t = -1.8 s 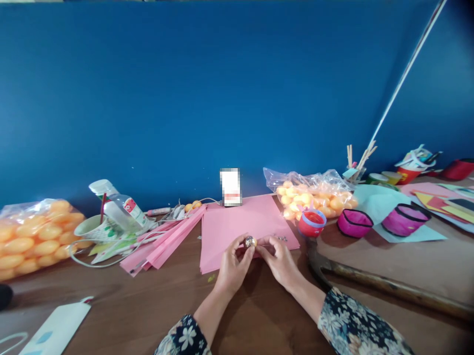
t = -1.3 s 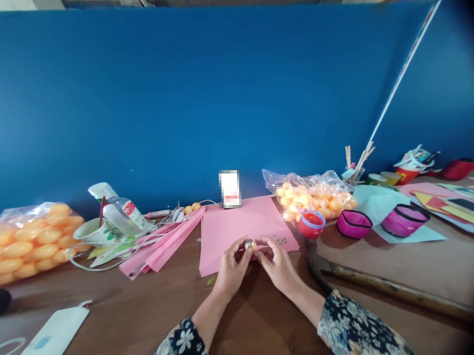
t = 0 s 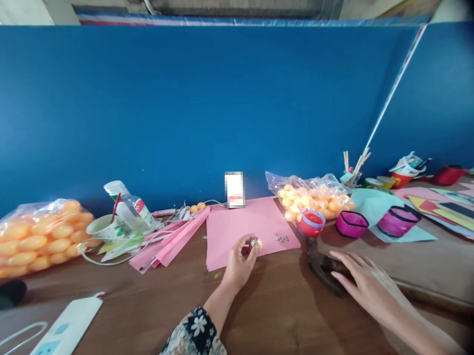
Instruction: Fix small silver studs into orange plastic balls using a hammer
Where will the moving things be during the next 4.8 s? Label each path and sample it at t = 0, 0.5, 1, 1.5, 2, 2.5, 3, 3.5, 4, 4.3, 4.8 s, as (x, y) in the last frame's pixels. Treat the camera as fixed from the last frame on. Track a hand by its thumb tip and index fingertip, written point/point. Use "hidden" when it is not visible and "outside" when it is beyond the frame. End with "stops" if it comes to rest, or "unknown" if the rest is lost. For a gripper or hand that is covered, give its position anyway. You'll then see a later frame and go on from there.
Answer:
claw hammer with wooden handle: (373, 279) (364, 289) (353, 316) (309, 310) (310, 307) (311, 307) (311, 306) (308, 306) (313, 305) stops
left hand: (259, 245)/(257, 236) (260, 250)/(254, 236) (262, 250)/(255, 236) (266, 254)/(263, 240) (265, 252)/(262, 240) (264, 252)/(260, 237) (264, 252)/(258, 237) (263, 252)/(258, 239) (258, 250)/(256, 239) stops
right hand: (337, 270)/(332, 254) (343, 278)/(331, 265) (317, 269)/(312, 273) (278, 267)/(279, 270) (278, 262)/(278, 263) (282, 260)/(282, 262) (282, 259)/(281, 262) (280, 264)/(280, 267) (287, 264)/(286, 267) (288, 266)/(287, 269) (289, 267)/(289, 272)

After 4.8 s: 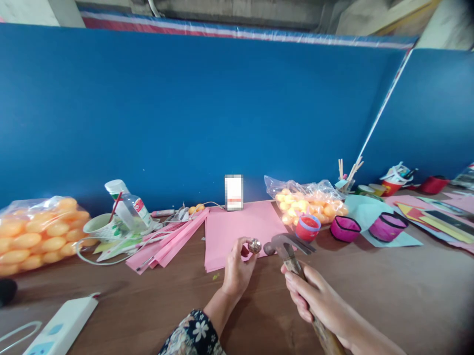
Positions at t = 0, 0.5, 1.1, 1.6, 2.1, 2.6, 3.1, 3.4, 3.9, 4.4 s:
left hand: (255, 253)/(253, 243) (258, 250)/(254, 237) (258, 252)/(253, 241) (259, 253)/(254, 239) (263, 255)/(257, 244) (260, 253)/(254, 236) (261, 255)/(256, 241) (260, 253)/(256, 237) (262, 255)/(256, 238) (264, 257)/(257, 242)
right hand: (287, 269)/(286, 274) (283, 266)/(281, 270) (282, 262)/(279, 267) (280, 264)/(278, 267) (280, 265)/(278, 268) (285, 261)/(282, 265) (280, 264)/(279, 268) (282, 260)/(281, 265) stops

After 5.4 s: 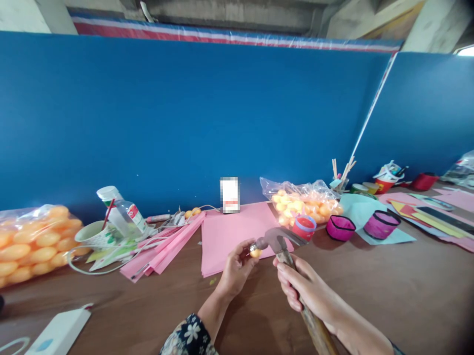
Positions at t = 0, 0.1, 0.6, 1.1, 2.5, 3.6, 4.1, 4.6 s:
claw hammer with wooden handle: (304, 302) (306, 301) (336, 308) (385, 305) (360, 273) stops
left hand: (260, 257)/(256, 240) (259, 258)/(255, 240) (258, 257)/(253, 241) (258, 256)/(252, 242) (255, 253)/(249, 239) (251, 249)/(247, 238) (253, 249)/(250, 241) (256, 252)/(253, 243)
right hand: (278, 261)/(283, 270) (280, 260)/(283, 271) (306, 262)/(298, 268) (338, 284)/(338, 280) (277, 254)/(272, 238) (276, 243)/(270, 246) stops

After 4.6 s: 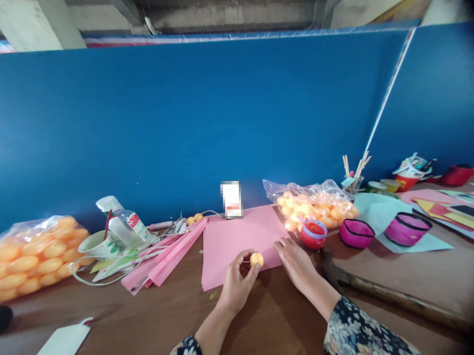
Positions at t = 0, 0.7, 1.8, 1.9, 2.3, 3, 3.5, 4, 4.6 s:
orange plastic ball with silver studs: (256, 260) (258, 261) (257, 260) (257, 260) (250, 256) (252, 258) (249, 255) stops
left hand: (259, 263)/(256, 252) (260, 264)/(257, 253) (260, 263)/(257, 252) (260, 264)/(257, 251) (249, 255)/(249, 244) (250, 256)/(252, 252) (249, 256)/(247, 242) (252, 259)/(245, 241) (255, 260)/(248, 244)

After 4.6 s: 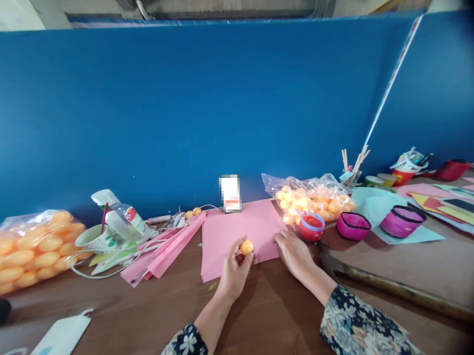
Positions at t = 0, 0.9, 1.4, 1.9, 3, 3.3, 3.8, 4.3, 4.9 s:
left hand: (253, 252)/(246, 237) (252, 249)/(246, 236) (247, 247)/(247, 238) (252, 248)/(247, 237) (257, 260)/(250, 247) (256, 259)/(249, 246) (257, 258)/(250, 246) (256, 256)/(248, 246) (254, 254)/(250, 241)

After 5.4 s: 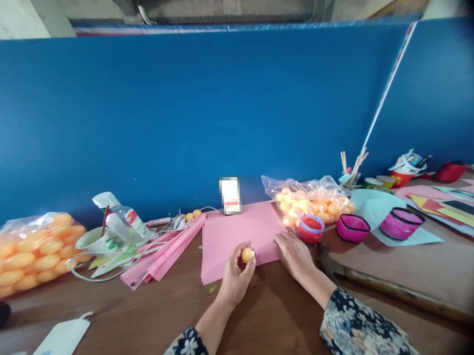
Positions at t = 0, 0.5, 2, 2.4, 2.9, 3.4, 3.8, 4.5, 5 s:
right hand: (278, 243)/(277, 246) (277, 243)/(277, 247) (271, 245)/(269, 247) (261, 251)/(258, 255) (262, 251)/(263, 250) (262, 250)/(263, 252) (262, 251)/(261, 253) stops

